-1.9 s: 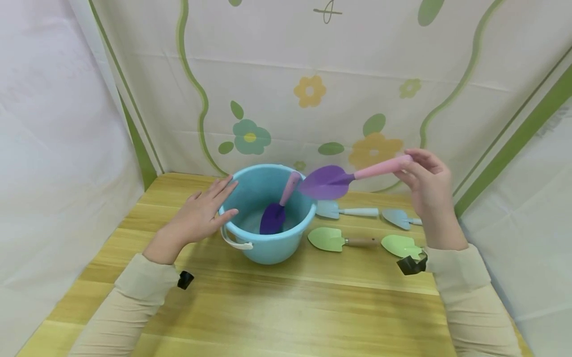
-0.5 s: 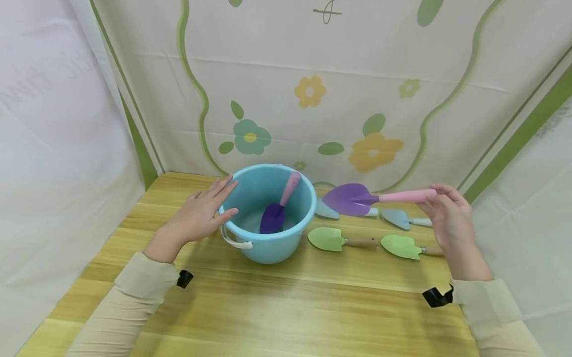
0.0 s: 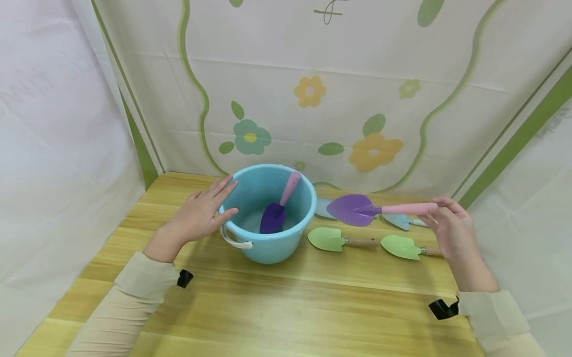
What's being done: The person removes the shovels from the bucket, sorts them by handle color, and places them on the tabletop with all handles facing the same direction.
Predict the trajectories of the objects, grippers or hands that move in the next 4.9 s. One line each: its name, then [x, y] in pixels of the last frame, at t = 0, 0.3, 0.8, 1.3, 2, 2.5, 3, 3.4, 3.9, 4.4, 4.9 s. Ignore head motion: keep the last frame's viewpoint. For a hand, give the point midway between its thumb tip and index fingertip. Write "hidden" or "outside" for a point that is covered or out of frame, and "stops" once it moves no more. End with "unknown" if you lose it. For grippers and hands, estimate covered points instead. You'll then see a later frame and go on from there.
purple shovel with pink handle: [373, 210] [367, 223] [356, 241] [348, 257] [345, 270] [344, 276] [343, 279] [344, 282] stops
right hand: [434, 206] [426, 218] [411, 232] [399, 246] [393, 258] [390, 266] [389, 268] [392, 276] [395, 285] [395, 285] [401, 272]

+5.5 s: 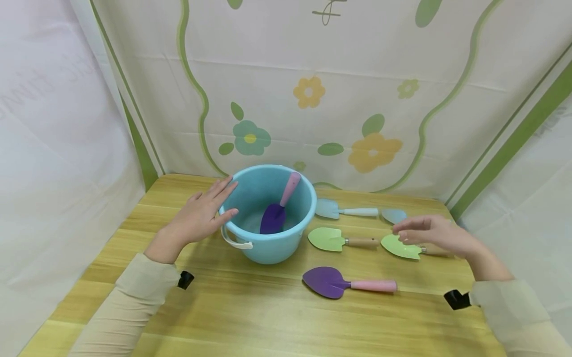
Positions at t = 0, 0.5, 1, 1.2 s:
right hand: [402, 236] [381, 207] [344, 192] [331, 189]

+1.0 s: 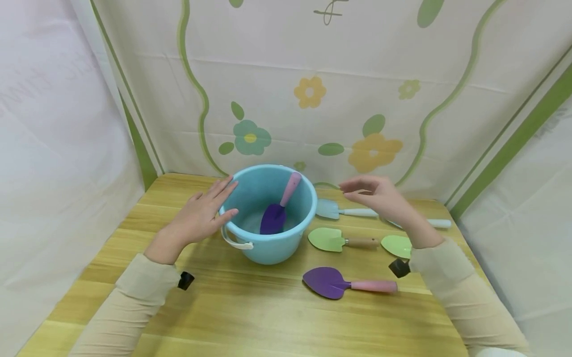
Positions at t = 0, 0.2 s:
right hand: [345, 193] [332, 189]

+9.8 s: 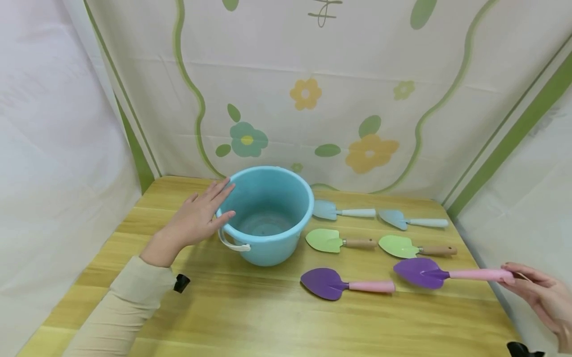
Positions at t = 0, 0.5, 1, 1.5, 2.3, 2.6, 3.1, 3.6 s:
purple shovel with pink handle: [442, 275] [439, 285] [436, 289] [434, 288] [433, 292] stops
right hand: [515, 274] [509, 281] [503, 287] [498, 286] [487, 294] [486, 294] [481, 294] [488, 289]

